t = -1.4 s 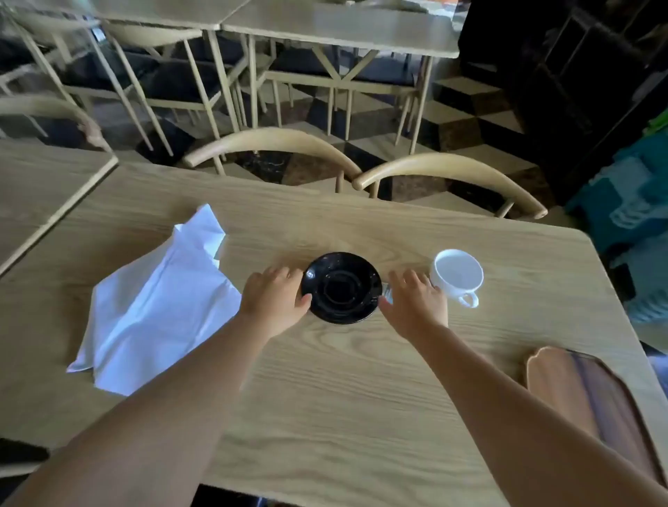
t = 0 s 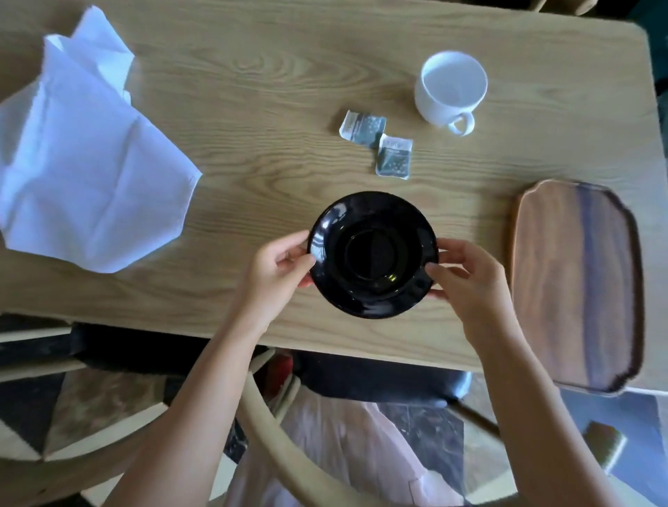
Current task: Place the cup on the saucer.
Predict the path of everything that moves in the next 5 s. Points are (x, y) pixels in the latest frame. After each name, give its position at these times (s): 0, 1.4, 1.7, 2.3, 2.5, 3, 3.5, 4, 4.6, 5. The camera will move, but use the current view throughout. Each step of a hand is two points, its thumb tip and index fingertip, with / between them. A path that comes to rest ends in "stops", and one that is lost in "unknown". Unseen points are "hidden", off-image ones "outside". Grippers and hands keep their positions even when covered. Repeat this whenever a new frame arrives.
black saucer: (373, 254) (391, 295) stops
white cup: (451, 90) (451, 90) (451, 90) (450, 89) (447, 91) (451, 122) (409, 276) (402, 286) stops
left hand: (314, 255)/(320, 229) (357, 236)/(350, 225) (395, 137)/(416, 87) (424, 111)/(423, 50) (438, 127)/(417, 51) (427, 161)/(426, 89) (389, 318)/(376, 243) (382, 327)/(362, 253) (382, 328)/(365, 261) (377, 331)/(356, 262)
right hand: (428, 266)/(428, 243) (468, 254)/(472, 241) (474, 145)/(480, 101) (468, 131)/(492, 61) (448, 128)/(474, 84) (456, 163)/(477, 103) (427, 319)/(434, 248) (429, 322)/(434, 257) (454, 303)/(440, 288) (453, 307)/(442, 284)

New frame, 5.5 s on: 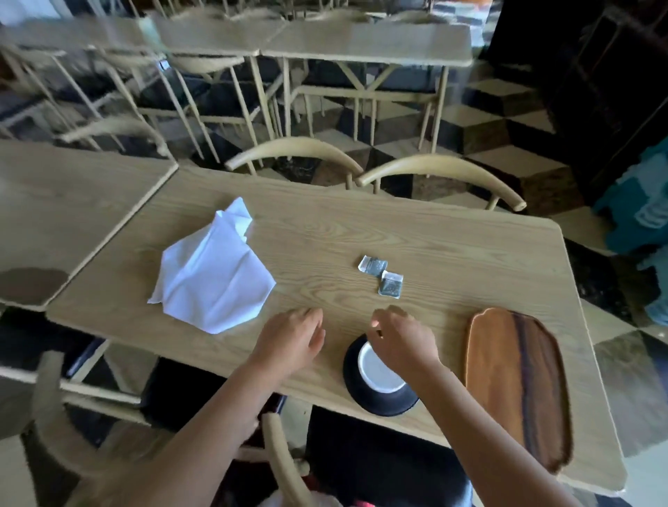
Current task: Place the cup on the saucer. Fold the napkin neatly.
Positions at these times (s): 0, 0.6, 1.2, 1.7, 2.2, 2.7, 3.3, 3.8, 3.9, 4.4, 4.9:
white cloth napkin: (214, 274) (214, 274) (225, 274) (210, 257) (217, 236) (220, 209) (173, 77) (217, 238) (226, 250) (231, 265) (222, 276)
left hand: (320, 329)/(313, 329) (163, 342)/(162, 327) (157, 338)/(176, 317) (157, 272)/(149, 276) (110, 196)/(95, 200) (87, 158)/(86, 162) outside (128, 268)/(136, 272) (140, 291)/(143, 292) (138, 312)/(143, 317) (128, 325)/(137, 323)
right hand: (375, 323)/(376, 323) (216, 322)/(222, 302) (200, 331)/(208, 306) (209, 270)/(210, 277) (186, 172)/(191, 182) (204, 156)/(212, 165) outside (268, 299)/(251, 279) (272, 326)/(257, 305) (266, 353)/(259, 338) (251, 368)/(256, 356)

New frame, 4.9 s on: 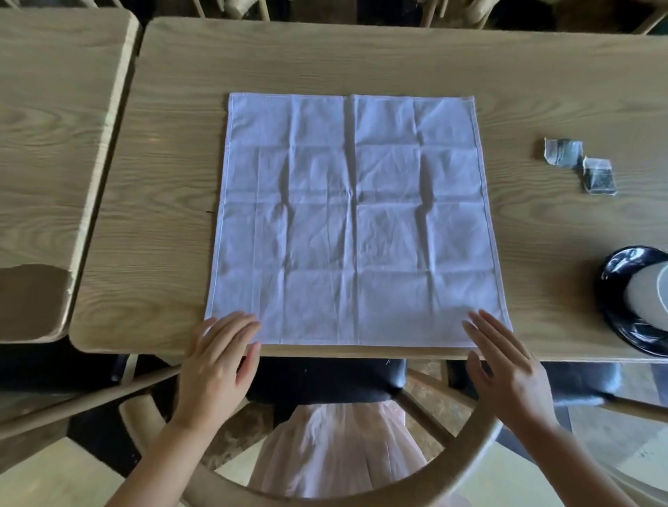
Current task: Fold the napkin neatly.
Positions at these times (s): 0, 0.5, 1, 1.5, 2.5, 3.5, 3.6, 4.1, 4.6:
white cloth napkin: (354, 214) (352, 208) (352, 208) (352, 208) (352, 208) (352, 208) (352, 208) (353, 221) (356, 284)
left hand: (254, 333)/(256, 322) (355, 290)/(353, 251) (266, 271)/(234, 232) (334, 230)/(328, 195) (332, 147)/(325, 107) (296, 352)/(294, 296) (288, 352)/(287, 303) (270, 343)/(275, 333) (262, 361)/(256, 382)
right hand: (479, 344)/(467, 324) (373, 287)/(375, 249) (450, 276)/(472, 238) (395, 226)/(402, 190) (385, 142)/(393, 108) (433, 349)/(424, 294) (436, 358)/(426, 308) (462, 340)/(445, 336) (492, 348)/(482, 356)

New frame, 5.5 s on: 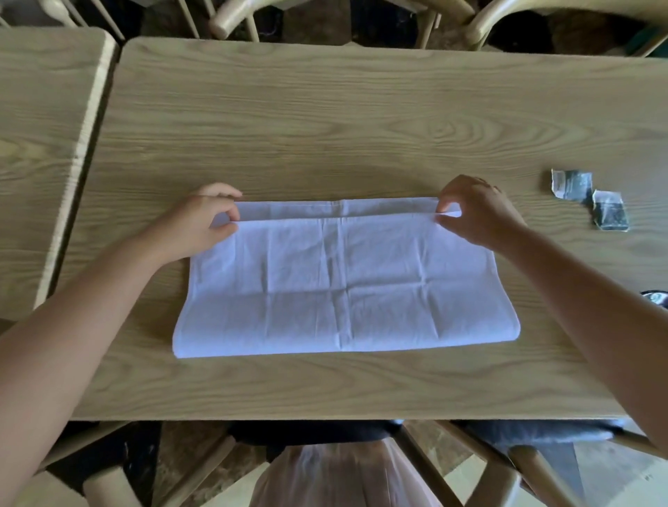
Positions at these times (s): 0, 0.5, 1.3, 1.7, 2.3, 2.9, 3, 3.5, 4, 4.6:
white cloth napkin: (342, 280) (343, 273) (343, 279) (343, 279) (343, 279) (343, 279) (343, 279) (339, 295) (341, 305) (315, 285)
left hand: (233, 223)/(233, 223) (228, 205)/(234, 205) (301, 252)/(292, 212) (278, 250)/(259, 208) (339, 319)/(322, 268) (293, 366)/(269, 306) (292, 357)/(260, 300) (415, 365)/(401, 310) (442, 301)/(444, 299) (304, 249)/(311, 237)
right hand: (437, 215)/(439, 211) (440, 201)/(440, 192) (419, 241)/(427, 203) (420, 247)/(441, 209) (378, 314)/(391, 267) (445, 362)/(464, 312) (453, 368)/(474, 319) (512, 355)/(521, 347) (492, 330)/(492, 334) (295, 330)/(290, 319)

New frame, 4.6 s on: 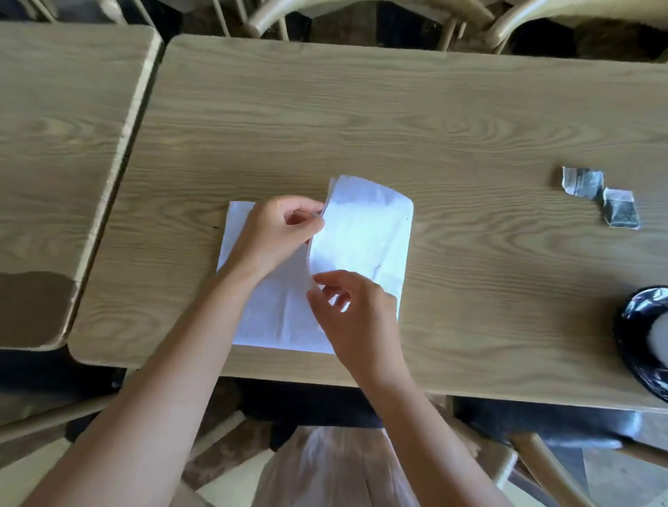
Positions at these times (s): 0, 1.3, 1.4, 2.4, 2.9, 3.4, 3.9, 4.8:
white cloth napkin: (329, 261) (344, 287) (369, 295) (372, 300) (372, 300) (372, 300) (374, 333) (377, 294)
left hand: (321, 221)/(329, 210) (266, 258)/(271, 261) (290, 266)/(294, 269) (350, 275)/(337, 231) (346, 344)/(350, 300) (328, 367)/(327, 307) (280, 378)/(312, 336) (303, 297)/(299, 304)
right hand: (310, 287)/(306, 279) (402, 251)/(403, 263) (426, 258)/(429, 267) (423, 284)/(442, 244) (410, 349)/(423, 306) (401, 370)/(418, 311) (442, 390)/(431, 350) (446, 307)/(449, 323)

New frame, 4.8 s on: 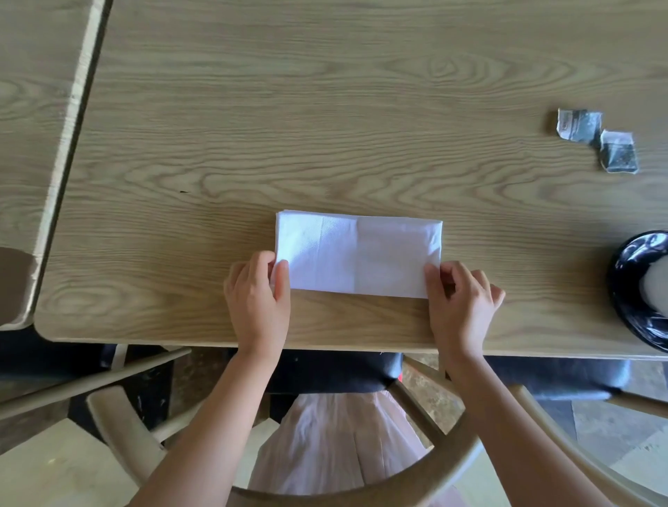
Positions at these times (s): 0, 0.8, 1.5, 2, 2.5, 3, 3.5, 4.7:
white cloth napkin: (358, 254) (362, 249) (361, 253) (372, 242) (373, 261) (373, 256) (374, 272) (377, 227)
left hand: (278, 260)/(275, 269) (354, 250)/(352, 206) (308, 246)/(325, 208) (369, 241)/(395, 213) (349, 293)/(364, 251) (327, 288)/(344, 271) (321, 294)/(344, 278) (356, 232)/(350, 184)
right hand: (431, 264)/(434, 281) (375, 253)/(380, 209) (404, 288)/(418, 240) (383, 336)/(390, 293) (399, 332)/(382, 323) (398, 296)/(399, 285) (415, 292)/(401, 275) (402, 237)/(407, 187)

